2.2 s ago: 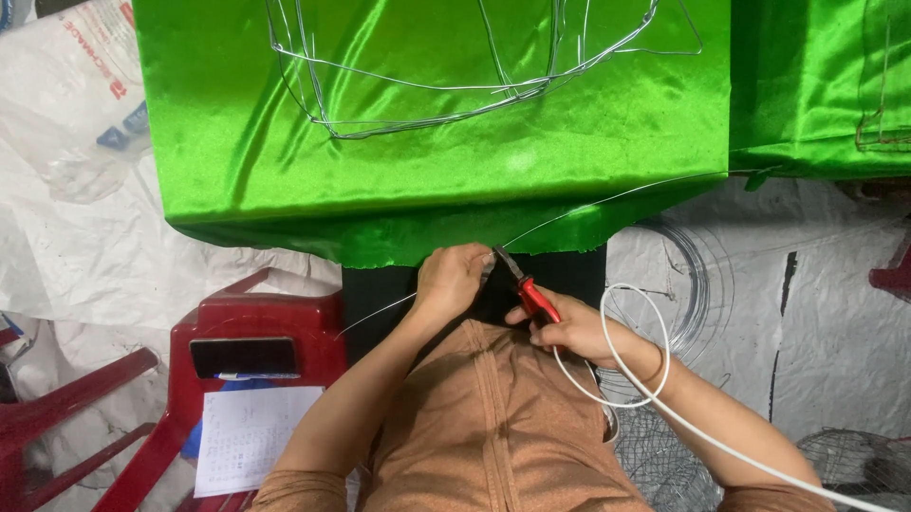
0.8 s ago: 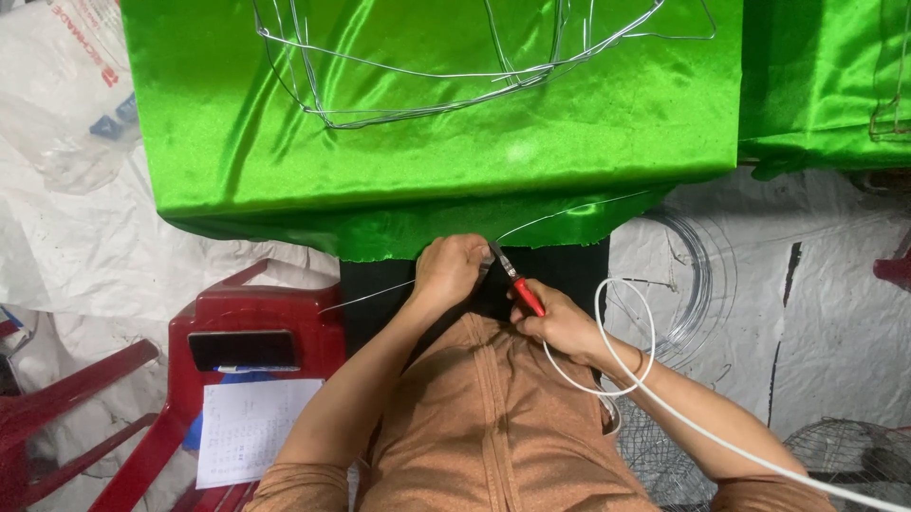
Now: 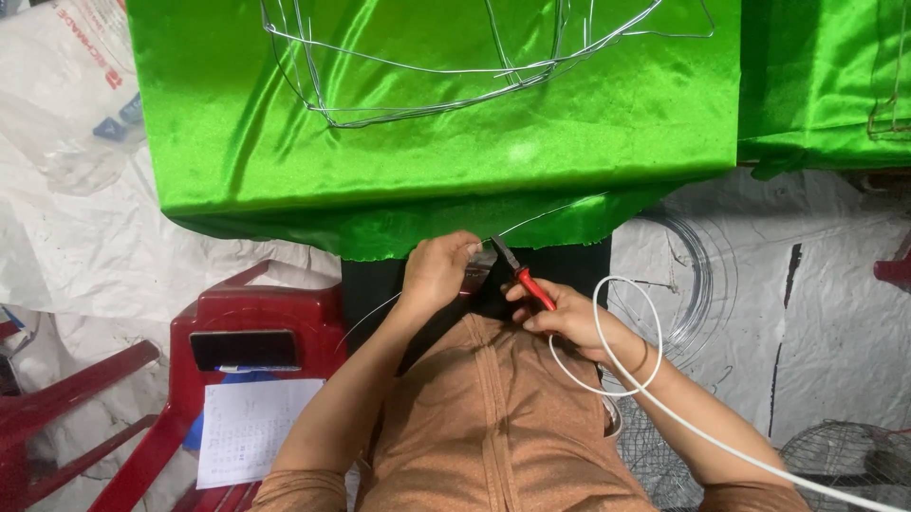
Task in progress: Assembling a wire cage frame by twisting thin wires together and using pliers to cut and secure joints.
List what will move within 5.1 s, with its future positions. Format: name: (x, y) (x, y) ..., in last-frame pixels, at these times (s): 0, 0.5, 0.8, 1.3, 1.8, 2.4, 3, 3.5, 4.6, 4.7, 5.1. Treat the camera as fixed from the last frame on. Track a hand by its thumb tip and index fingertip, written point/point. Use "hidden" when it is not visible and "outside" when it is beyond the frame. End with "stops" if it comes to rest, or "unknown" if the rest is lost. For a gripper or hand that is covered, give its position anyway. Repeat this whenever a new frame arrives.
red-handled pliers: (524, 277) (521, 279) (521, 279) (520, 280) (518, 279) (539, 294) (550, 298) (539, 300) (541, 308) (540, 308) (550, 305)
length of thin wire: (524, 223) (522, 224) (522, 225) (521, 227) (528, 227) (541, 256) (552, 254) (562, 283) (559, 250) (557, 256) (547, 252)
left hand: (471, 249)/(482, 246) (474, 250)/(483, 249) (474, 247)/(485, 248) (475, 250)/(486, 255) (473, 249)/(483, 248) (470, 271)/(475, 269) (478, 261)/(492, 257) (491, 287)/(510, 285) (488, 291)/(506, 290) (487, 289)/(501, 286) (492, 277)/(505, 269)
right hand: (523, 327)/(507, 296) (523, 330)/(513, 309) (522, 328)/(517, 311) (519, 327)/(514, 311) (516, 320)/(505, 302) (540, 341)/(526, 323) (546, 330)/(543, 304) (526, 311)/(525, 300) (542, 342)/(537, 331) (546, 343)/(540, 332) (547, 353)/(534, 333)

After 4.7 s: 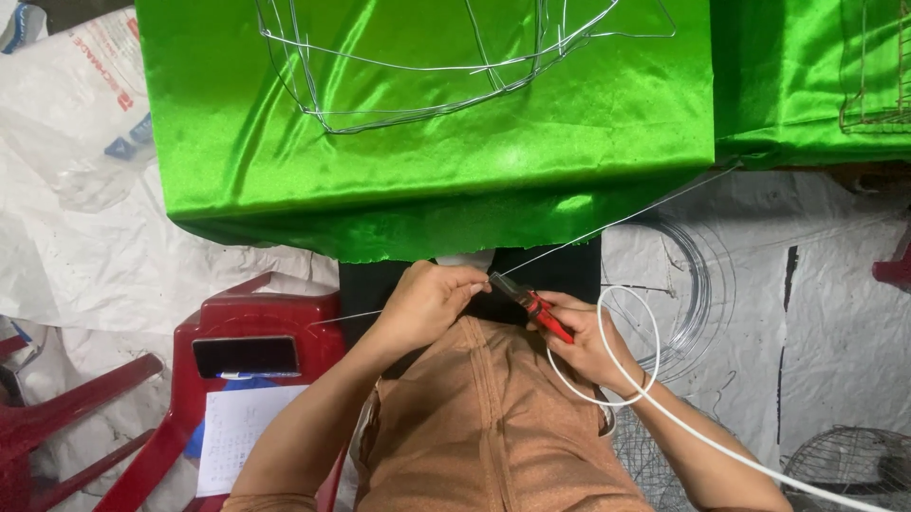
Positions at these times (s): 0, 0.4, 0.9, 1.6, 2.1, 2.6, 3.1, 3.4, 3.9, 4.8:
red-handled pliers: (534, 304) (542, 300) (541, 298) (537, 298) (541, 294) (525, 289) (519, 292) (522, 295) (529, 287) (591, 119)
length of thin wire: (548, 252) (539, 249) (540, 243) (542, 237) (547, 248) (556, 246) (572, 237) (583, 245) (593, 233) (606, 155)
left hand: (480, 284)/(494, 281) (486, 274)/(499, 267) (494, 268)/(492, 272) (493, 264)/(500, 267) (470, 266)/(485, 262) (473, 282)/(490, 280) (473, 286)/(485, 294) (475, 288)/(488, 295) (495, 276)/(502, 288) (489, 197)/(506, 197)
right hand: (540, 338)/(534, 328) (541, 347)/(528, 328) (532, 354)/(518, 338) (535, 344)/(521, 339) (541, 323)/(530, 299) (520, 306)/(514, 294) (509, 308)/(505, 297) (511, 305)/(509, 302) (518, 297)/(517, 297) (598, 159)/(612, 138)

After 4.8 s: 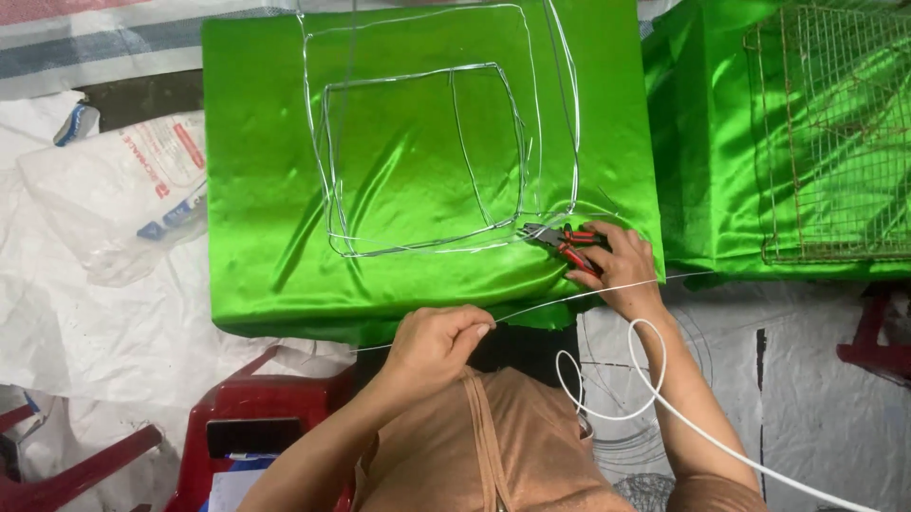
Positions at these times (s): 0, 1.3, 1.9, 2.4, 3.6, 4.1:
length of thin wire: (572, 297) (548, 353) (545, 313) (563, 323) (548, 348) (546, 347)
left hand: (483, 325)/(497, 324) (358, 330)/(347, 336) (323, 298)/(333, 289) (298, 198)/(296, 178) (364, 316)/(385, 304) (391, 323)/(413, 316)
right hand: (572, 274)/(583, 258) (600, 367)/(579, 354) (556, 319)/(537, 308) (574, 334)/(558, 330) (563, 357)/(546, 360) (562, 358)/(546, 347)

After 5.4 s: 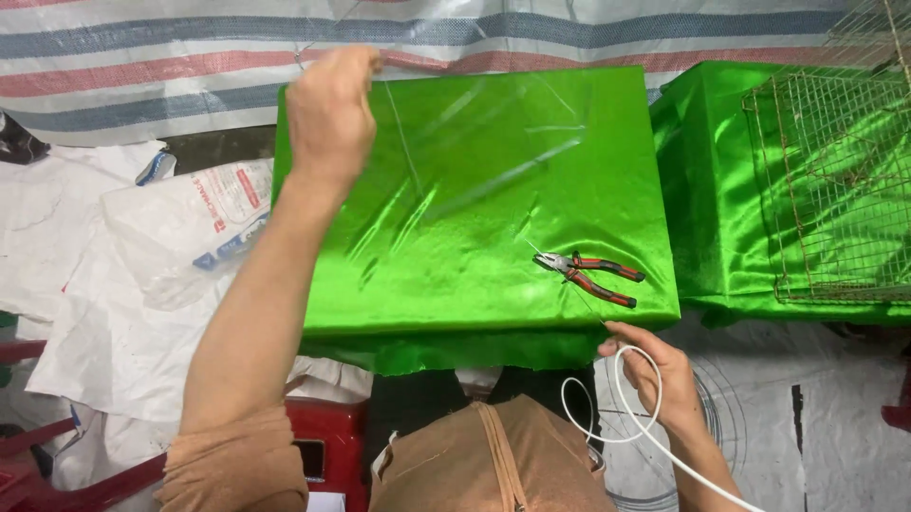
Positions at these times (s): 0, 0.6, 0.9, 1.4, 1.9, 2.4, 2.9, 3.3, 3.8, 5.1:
length of thin wire: (604, 321) (605, 291) (609, 262) (656, 232) (517, 247) (467, 252) (452, 232) (451, 216) (450, 213) (471, 234)
silver wire cage frame: (470, 107) (506, 133) (501, 139) (503, 148) (516, 149) (518, 148) (521, 151) (519, 155) stops
left hand: (364, 60)/(377, 73) (432, 101)/(446, 103) (423, 117)/(437, 115) (426, 142)/(443, 127) (442, 169)/(453, 143) (447, 178)/(455, 140) (449, 186)/(463, 159) (443, 193)/(453, 153) (446, 203)/(458, 188) (481, 244)/(455, 229)
right hand: (622, 349)/(610, 323) (624, 312)/(609, 293) (634, 290)/(618, 264) (657, 284)/(655, 241) (526, 270)/(515, 244) (474, 273)/(467, 247) (456, 248)/(446, 219) (449, 214)/(441, 189) (464, 196)/(440, 207) (482, 195)/(466, 231)

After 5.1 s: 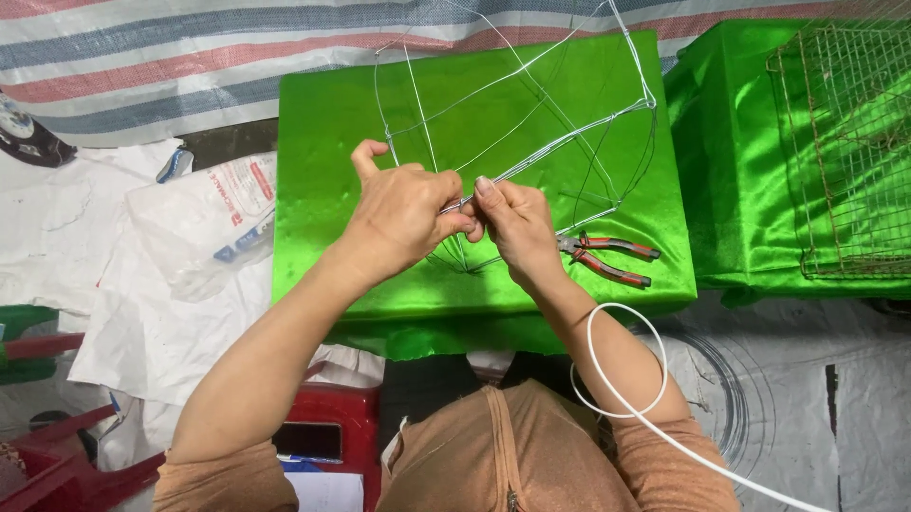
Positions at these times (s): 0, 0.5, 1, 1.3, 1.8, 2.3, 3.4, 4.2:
length of thin wire: (467, 216) (476, 214) (476, 205) (474, 209) (467, 220) (458, 234) (456, 237) (464, 235)
silver wire cage frame: (515, 135) (505, 130) (516, 138) (522, 143) (514, 146) (523, 146) (531, 144) (536, 138)
left hand: (478, 225)/(451, 211) (471, 230)/(455, 206) (462, 180)/(452, 187) (470, 213)/(466, 134) (453, 219)/(465, 161) (461, 226)/(460, 213) (461, 231)/(474, 198) (470, 199)/(472, 189)
right hand: (475, 174)/(462, 213) (481, 188)/(479, 236) (484, 175)/(475, 224) (489, 177)/(481, 228) (478, 194)/(467, 232) (477, 215)/(469, 225) (457, 239)/(442, 243) (464, 240)/(447, 241)

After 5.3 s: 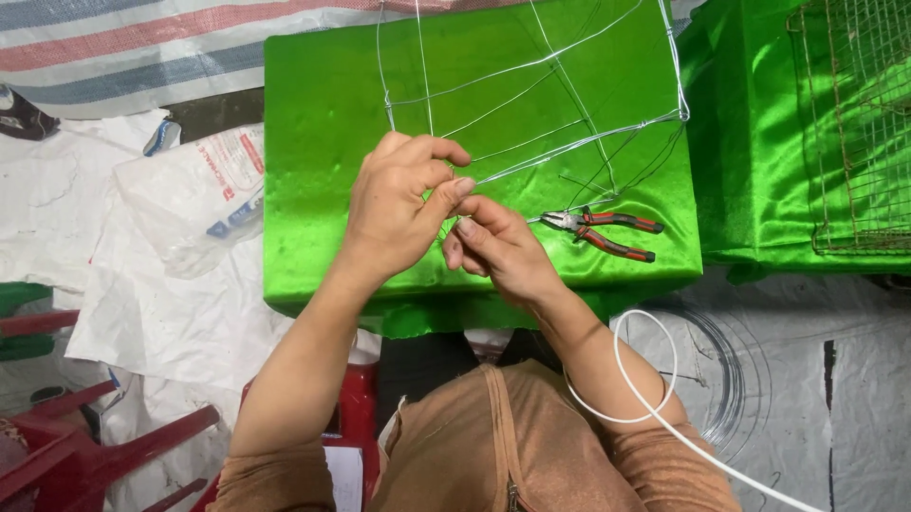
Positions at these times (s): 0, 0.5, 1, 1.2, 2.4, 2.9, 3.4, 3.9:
length of thin wire: (457, 216) (458, 215) (466, 230) (466, 228) (463, 215) (474, 206) (506, 216) (476, 179)
silver wire cage frame: (530, 111) (532, 109) (527, 114) (528, 114) (530, 108) (518, 110) (509, 114) (511, 107)
left hand: (469, 177)/(450, 207) (462, 203)/(460, 139) (460, 205)/(459, 158) (457, 207)/(464, 163) (452, 191)/(448, 141) (448, 180)/(459, 149) (453, 169)/(452, 148) (467, 199)/(463, 186)
right hand: (461, 220)/(440, 207) (461, 221)/(443, 216) (471, 239)/(453, 223) (473, 237)/(455, 220) (468, 226)/(451, 213) (489, 226)/(476, 202) (537, 217)/(520, 217) (510, 110)/(502, 140)

